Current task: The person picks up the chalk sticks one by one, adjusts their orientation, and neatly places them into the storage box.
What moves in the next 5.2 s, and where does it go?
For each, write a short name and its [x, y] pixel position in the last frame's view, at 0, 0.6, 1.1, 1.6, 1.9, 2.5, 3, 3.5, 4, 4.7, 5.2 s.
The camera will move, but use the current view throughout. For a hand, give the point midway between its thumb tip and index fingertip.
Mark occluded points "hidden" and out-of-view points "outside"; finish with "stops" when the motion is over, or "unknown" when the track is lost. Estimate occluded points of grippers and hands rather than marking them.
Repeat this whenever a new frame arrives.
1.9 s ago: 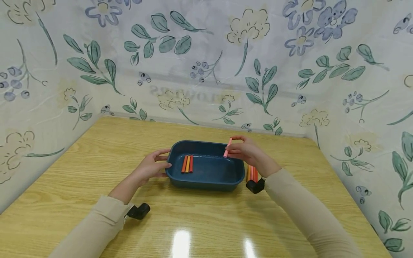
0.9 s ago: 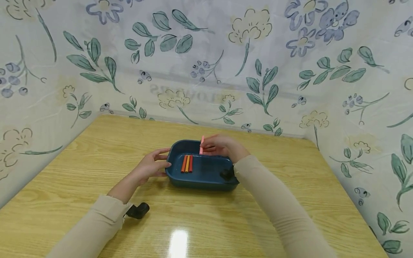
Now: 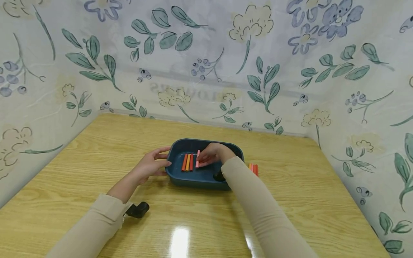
red chalk stick: [257, 170] [257, 170] [257, 170] [257, 170] [257, 170] [257, 170] [257, 170] [262, 171] [261, 164] [251, 155] [242, 148]
right hand: [187, 158] [193, 142] [207, 140] [226, 149] [237, 154] [248, 165] [247, 170] [248, 168] [249, 160] [241, 151] [231, 144]

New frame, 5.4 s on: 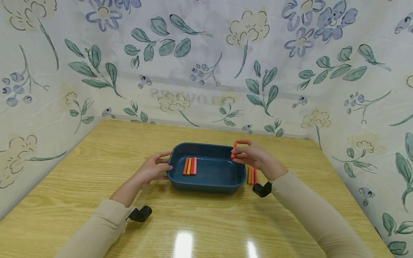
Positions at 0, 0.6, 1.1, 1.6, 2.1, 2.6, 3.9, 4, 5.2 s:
red chalk stick: [234, 149] [213, 149] [203, 153] [200, 162] [198, 165] stops
right hand: [224, 145] [202, 147] [192, 154] [189, 163] [189, 162] [193, 146] [241, 167] [243, 168] [244, 174]

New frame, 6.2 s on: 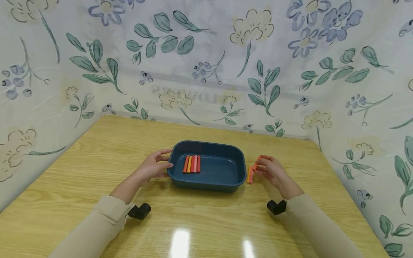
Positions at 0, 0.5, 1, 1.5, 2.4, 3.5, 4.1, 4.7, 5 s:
orange-red chalk stick: [256, 163] [248, 153] [235, 146] [220, 145] [203, 158] [202, 164] stops
right hand: [248, 158] [240, 147] [225, 140] [209, 141] [193, 155] [198, 143] [220, 147] [238, 157] [245, 162]

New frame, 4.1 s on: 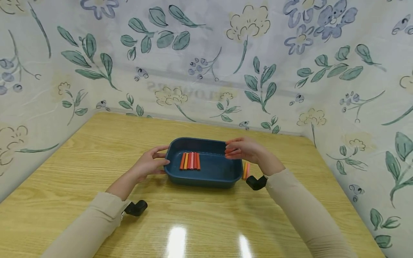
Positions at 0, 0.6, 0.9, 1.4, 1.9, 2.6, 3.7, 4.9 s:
pink chalk stick: [248, 170] [248, 170] [248, 170] [248, 170] [250, 169] [251, 160] [229, 147] [205, 153]
right hand: [216, 144] [235, 154] [241, 159] [240, 165] [237, 168] [241, 155] [218, 143] [193, 154]

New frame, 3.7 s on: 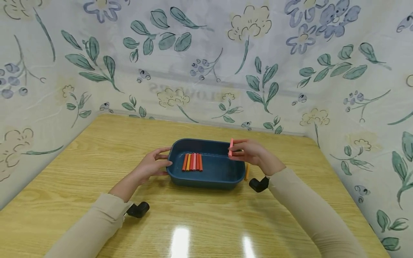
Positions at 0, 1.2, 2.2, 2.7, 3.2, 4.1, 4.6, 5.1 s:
pink chalk stick: [231, 148] [207, 154] [204, 161] stops
right hand: [220, 144] [195, 155] [197, 143] [207, 141] [225, 149] [240, 165] [235, 170] [239, 162]

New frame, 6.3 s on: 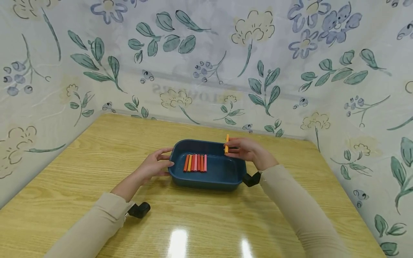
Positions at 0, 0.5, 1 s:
yellow-orange chalk stick: [227, 143] [215, 150] [210, 160]
right hand: [216, 141] [204, 150] [199, 160]

